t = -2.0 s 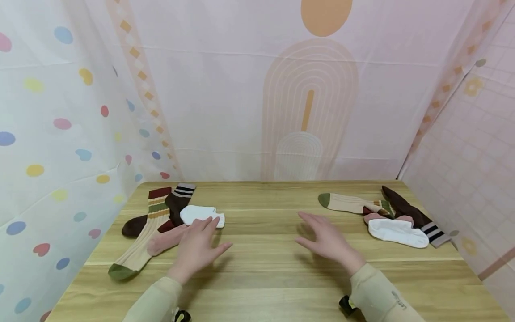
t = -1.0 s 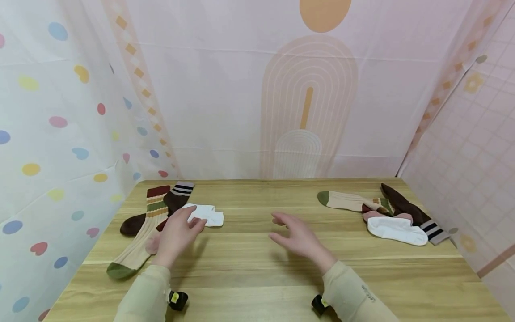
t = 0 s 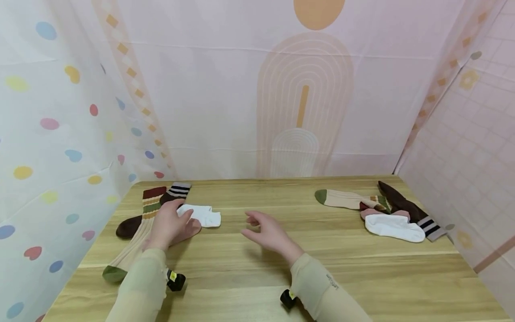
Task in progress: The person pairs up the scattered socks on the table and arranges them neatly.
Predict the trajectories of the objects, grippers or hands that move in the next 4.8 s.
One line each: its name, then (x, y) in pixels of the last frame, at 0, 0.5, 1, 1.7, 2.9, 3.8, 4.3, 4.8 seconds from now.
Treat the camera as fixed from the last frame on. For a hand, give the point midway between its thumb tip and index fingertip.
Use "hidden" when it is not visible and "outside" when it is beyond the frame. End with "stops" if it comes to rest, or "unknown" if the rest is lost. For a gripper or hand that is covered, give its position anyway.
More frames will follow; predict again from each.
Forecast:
white ankle sock: (201, 214) (201, 214) (201, 214) (200, 213) (209, 214) (218, 214) (240, 211) (257, 203)
left hand: (177, 204) (176, 202) (174, 201) (173, 206) (182, 203) (190, 204) (210, 204) (226, 199)
right hand: (232, 220) (227, 216) (223, 215) (219, 215) (216, 215) (230, 213) (250, 207) (267, 199)

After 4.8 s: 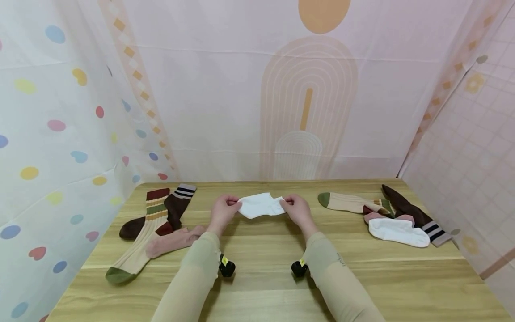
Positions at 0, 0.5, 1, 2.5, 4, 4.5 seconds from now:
white ankle sock: (260, 206) (268, 205) stops
left hand: (229, 202) (239, 201) (240, 200) (250, 210) (282, 228) (289, 233)
right hand: (270, 201) (276, 201) (277, 197) (314, 208) (388, 221) (407, 227)

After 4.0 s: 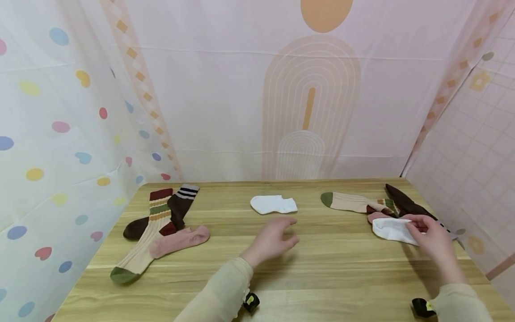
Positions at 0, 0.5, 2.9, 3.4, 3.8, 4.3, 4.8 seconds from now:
white ankle sock: (398, 231) (401, 231) hidden (366, 246) (361, 249) (360, 249) (354, 246)
left hand: (285, 228) (292, 232) (324, 238) (327, 241) (324, 241) (323, 241) (316, 237)
right hand: (392, 221) (412, 227) unknown

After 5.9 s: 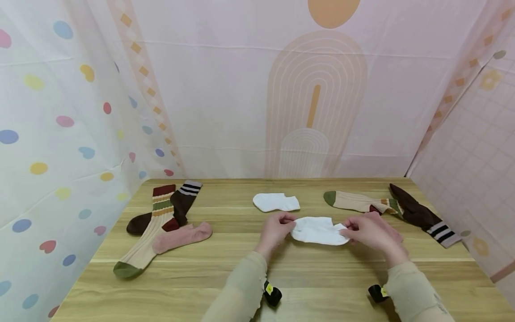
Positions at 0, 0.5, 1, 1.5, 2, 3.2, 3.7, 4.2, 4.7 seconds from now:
white ankle sock: (319, 231) (302, 223) (289, 214) (281, 200) (277, 196) stops
left hand: (283, 221) (268, 213) (257, 205) (249, 191) (246, 187) (244, 189) (260, 205) (260, 213) (260, 214)
right hand: (330, 232) (312, 224) (299, 214) (290, 199) (286, 195) (288, 193) (276, 204) (275, 210) (276, 211)

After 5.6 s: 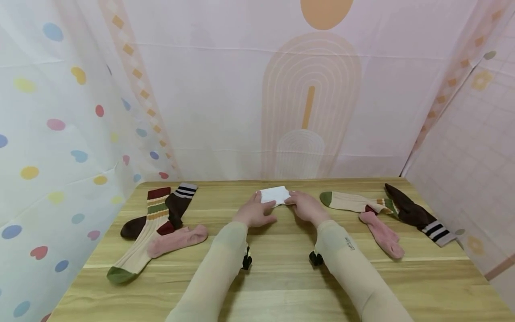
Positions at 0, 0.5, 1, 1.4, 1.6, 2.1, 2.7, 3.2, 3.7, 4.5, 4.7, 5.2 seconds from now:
white ankle sock: (277, 202) (276, 202) (275, 200) (273, 193) stops
right hand: (277, 203) (279, 200) (278, 204) (274, 199) (273, 197) (274, 197) (290, 200) (311, 204) (332, 205) (341, 202) (352, 202) (383, 205)

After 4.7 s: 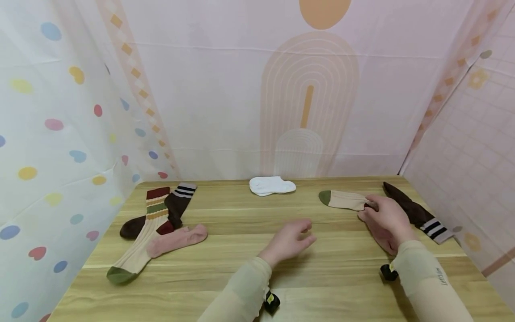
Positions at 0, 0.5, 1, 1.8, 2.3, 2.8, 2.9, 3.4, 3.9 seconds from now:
pink ankle sock: (379, 233) (379, 233) (379, 233) (381, 232) (377, 229) (369, 229) (366, 230) (355, 232) (345, 229)
left hand: (301, 228) (310, 232) (318, 233) (322, 236) (325, 232) (324, 218) (325, 215) (320, 218) (311, 219)
right hand: (351, 201) (381, 203) (383, 210) (376, 229) (367, 221) (359, 221) (357, 223) (346, 225) (336, 221)

